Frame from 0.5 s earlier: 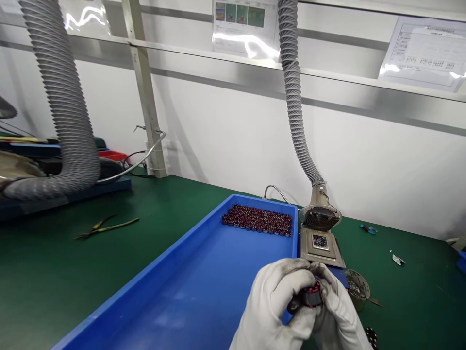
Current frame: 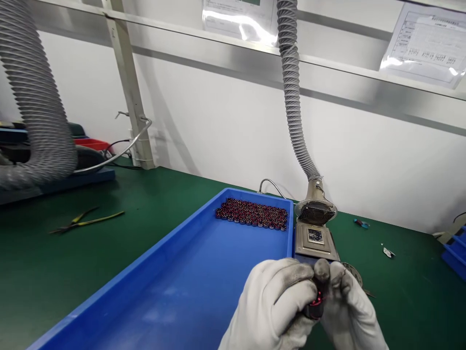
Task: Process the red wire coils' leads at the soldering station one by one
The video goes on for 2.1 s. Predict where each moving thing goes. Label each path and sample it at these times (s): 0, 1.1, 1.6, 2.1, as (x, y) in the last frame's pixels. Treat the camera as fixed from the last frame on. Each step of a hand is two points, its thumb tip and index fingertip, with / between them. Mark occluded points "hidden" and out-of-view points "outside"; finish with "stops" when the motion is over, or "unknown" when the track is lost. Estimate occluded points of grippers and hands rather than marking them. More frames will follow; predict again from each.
red wire coil: (315, 302) (295, 297) (290, 299) (289, 297)
left hand: (318, 302)/(319, 295) (299, 292)/(308, 283) (297, 301)/(303, 294) (281, 280)/(288, 284)
right hand: (346, 285)/(332, 288) (304, 284)/(298, 269) (300, 291)/(291, 275) unknown

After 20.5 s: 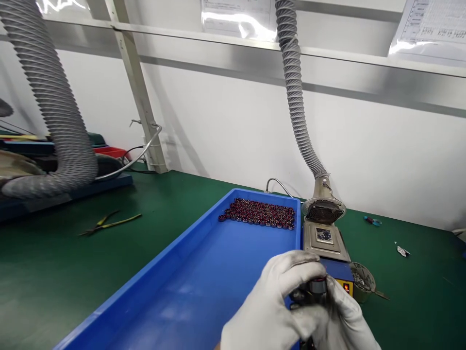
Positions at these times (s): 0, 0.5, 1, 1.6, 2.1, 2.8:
red wire coil: (317, 285) (313, 287) (315, 288) (316, 295) stops
left hand: (309, 306)/(321, 269) (291, 270)/(299, 260) (299, 294)/(310, 280) (299, 295)/(317, 304) (321, 280)/(327, 279) (309, 289)/(308, 261)
right hand: (327, 282)/(313, 269) (324, 289)/(308, 274) (323, 288)/(313, 271) (323, 295)/(309, 277) (311, 302)/(308, 303) (310, 305)/(322, 307)

